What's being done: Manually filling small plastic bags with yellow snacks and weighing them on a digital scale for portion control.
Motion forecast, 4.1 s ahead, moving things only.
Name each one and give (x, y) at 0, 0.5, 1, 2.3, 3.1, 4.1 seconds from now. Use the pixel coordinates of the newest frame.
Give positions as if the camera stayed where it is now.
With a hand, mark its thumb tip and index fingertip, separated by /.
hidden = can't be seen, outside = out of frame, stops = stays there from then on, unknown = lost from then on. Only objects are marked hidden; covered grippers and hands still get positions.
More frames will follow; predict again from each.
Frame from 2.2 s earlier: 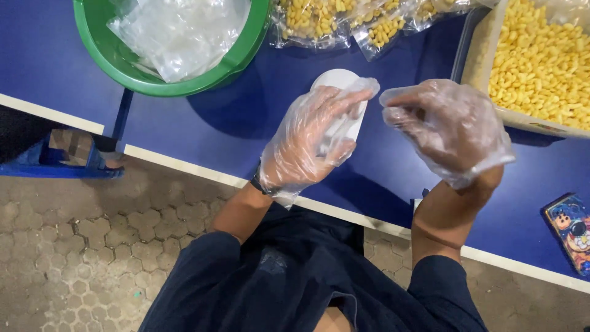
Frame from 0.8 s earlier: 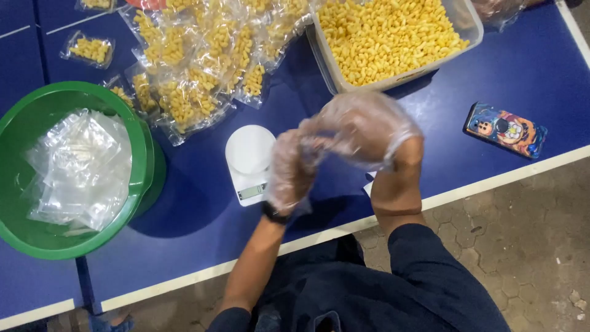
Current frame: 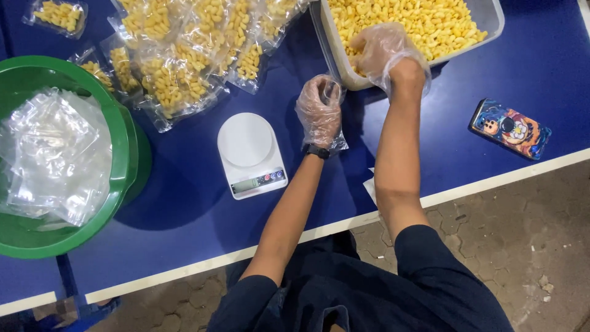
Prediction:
right hand: (359, 61)/(354, 46) (368, 68)/(361, 50) (380, 55)/(375, 50) (336, 75)/(329, 61) (366, 60)/(351, 43) (353, 58)/(350, 50)

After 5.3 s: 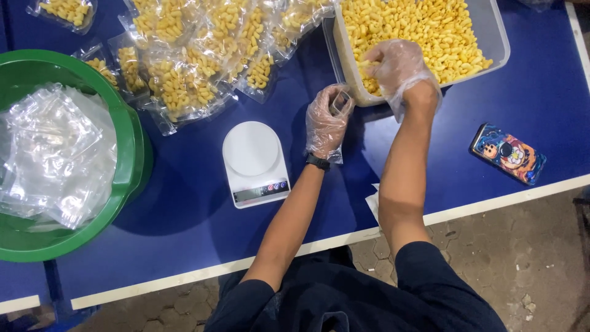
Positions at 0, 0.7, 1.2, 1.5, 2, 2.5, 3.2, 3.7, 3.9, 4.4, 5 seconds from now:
right hand: (371, 69)/(366, 63) (372, 74)/(373, 67) (363, 87)/(360, 77) (363, 83)/(357, 74) (346, 85)/(344, 75) (345, 86)/(343, 77) (352, 92)/(341, 78) (336, 82)/(339, 82) (339, 82)/(339, 83) (333, 85)/(334, 77) (332, 85)/(332, 78)

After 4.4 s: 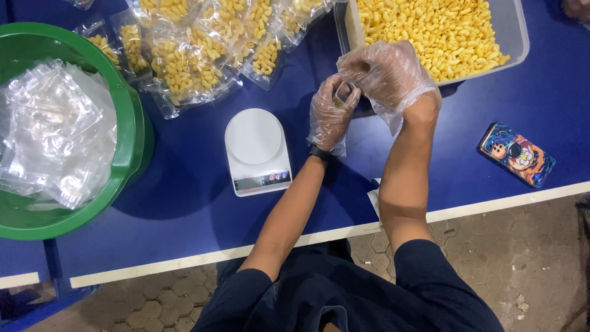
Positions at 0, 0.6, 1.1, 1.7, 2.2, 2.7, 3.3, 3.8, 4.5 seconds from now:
small clear plastic bag: (344, 93) (344, 93) (344, 93) (341, 114) (330, 127) (319, 122) (320, 122) (345, 96) (345, 89)
left hand: (358, 90)/(347, 77) (358, 90)/(349, 78) (358, 90)/(346, 78) (350, 107)/(340, 100) (336, 120)/(329, 113) (327, 113)/(318, 108) (328, 113)/(318, 106) (353, 87)/(344, 83) (357, 83)/(347, 74)
right hand: (344, 73)/(344, 65) (343, 72)/(343, 65) (345, 72)/(347, 64) (328, 69)/(325, 58) (322, 74)/(321, 69) (315, 84)/(310, 82) (349, 73)/(342, 68) (386, 54)/(395, 31) (382, 49)/(363, 9)

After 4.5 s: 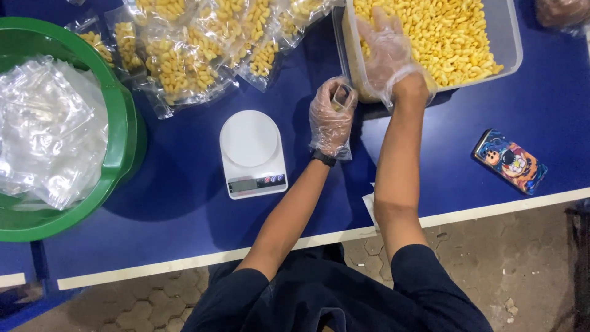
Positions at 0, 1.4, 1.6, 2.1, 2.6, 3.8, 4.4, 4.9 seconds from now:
left hand: (354, 91)/(344, 83) (358, 95)/(350, 85) (358, 96)/(350, 85) (360, 100)/(356, 87) stops
right hand: (379, 58)/(361, 17) (419, 45)/(447, 31) (408, 50)/(431, 41) (382, 48)/(405, 31) (383, 38)/(387, 17) (411, 45)/(396, 30) (388, 66)/(383, 64) (374, 76)/(376, 61)

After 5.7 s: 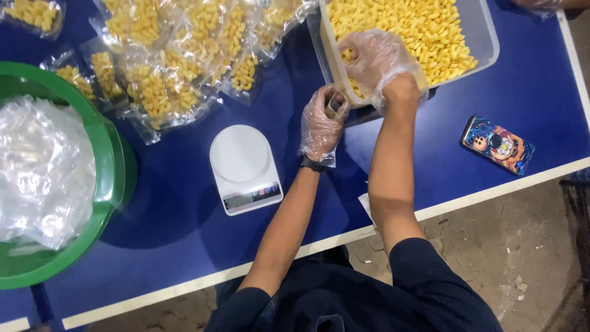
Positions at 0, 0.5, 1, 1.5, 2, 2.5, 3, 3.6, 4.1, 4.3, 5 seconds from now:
left hand: (348, 102)/(341, 92) (346, 101)/(336, 90) (340, 101)/(328, 86) stops
right hand: (362, 55)/(348, 37) (354, 57)/(355, 62) (367, 63)/(363, 64) (359, 69)/(358, 55) (366, 68)/(357, 74) (370, 74)/(365, 75) (362, 68)/(358, 66) (344, 75)/(340, 75) (372, 79)/(376, 75) (369, 88)/(359, 83) (361, 79)/(358, 77)

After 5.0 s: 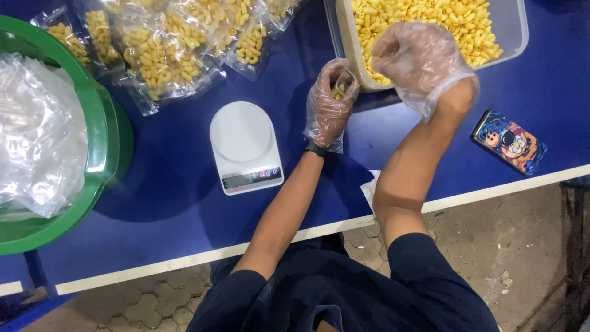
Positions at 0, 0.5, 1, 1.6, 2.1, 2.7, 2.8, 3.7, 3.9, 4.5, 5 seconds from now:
small clear plastic bag: (342, 88) (341, 88) (343, 87) (339, 87) (337, 89) (339, 88) (339, 87) (308, 77) (318, 75) (337, 94) (338, 92)
left hand: (356, 82)/(346, 65) (357, 81)/(346, 64) (357, 83)/(348, 64) (354, 84)/(343, 64) (350, 86)/(340, 67) (353, 86)/(342, 67) (353, 87)/(342, 66) (331, 67)/(317, 40) (340, 70)/(324, 49) (350, 88)/(343, 72) (355, 89)/(344, 71)
right hand: (379, 60)/(376, 58) (381, 29)/(390, 1) (381, 28)/(373, 25) (377, 52)/(380, 42) (359, 68)/(357, 60) (366, 68)/(356, 61) (362, 70)/(356, 58) (391, 60)/(374, 56) (386, 53)/(377, 53) (361, 66)/(356, 59) (355, 78)/(358, 74)

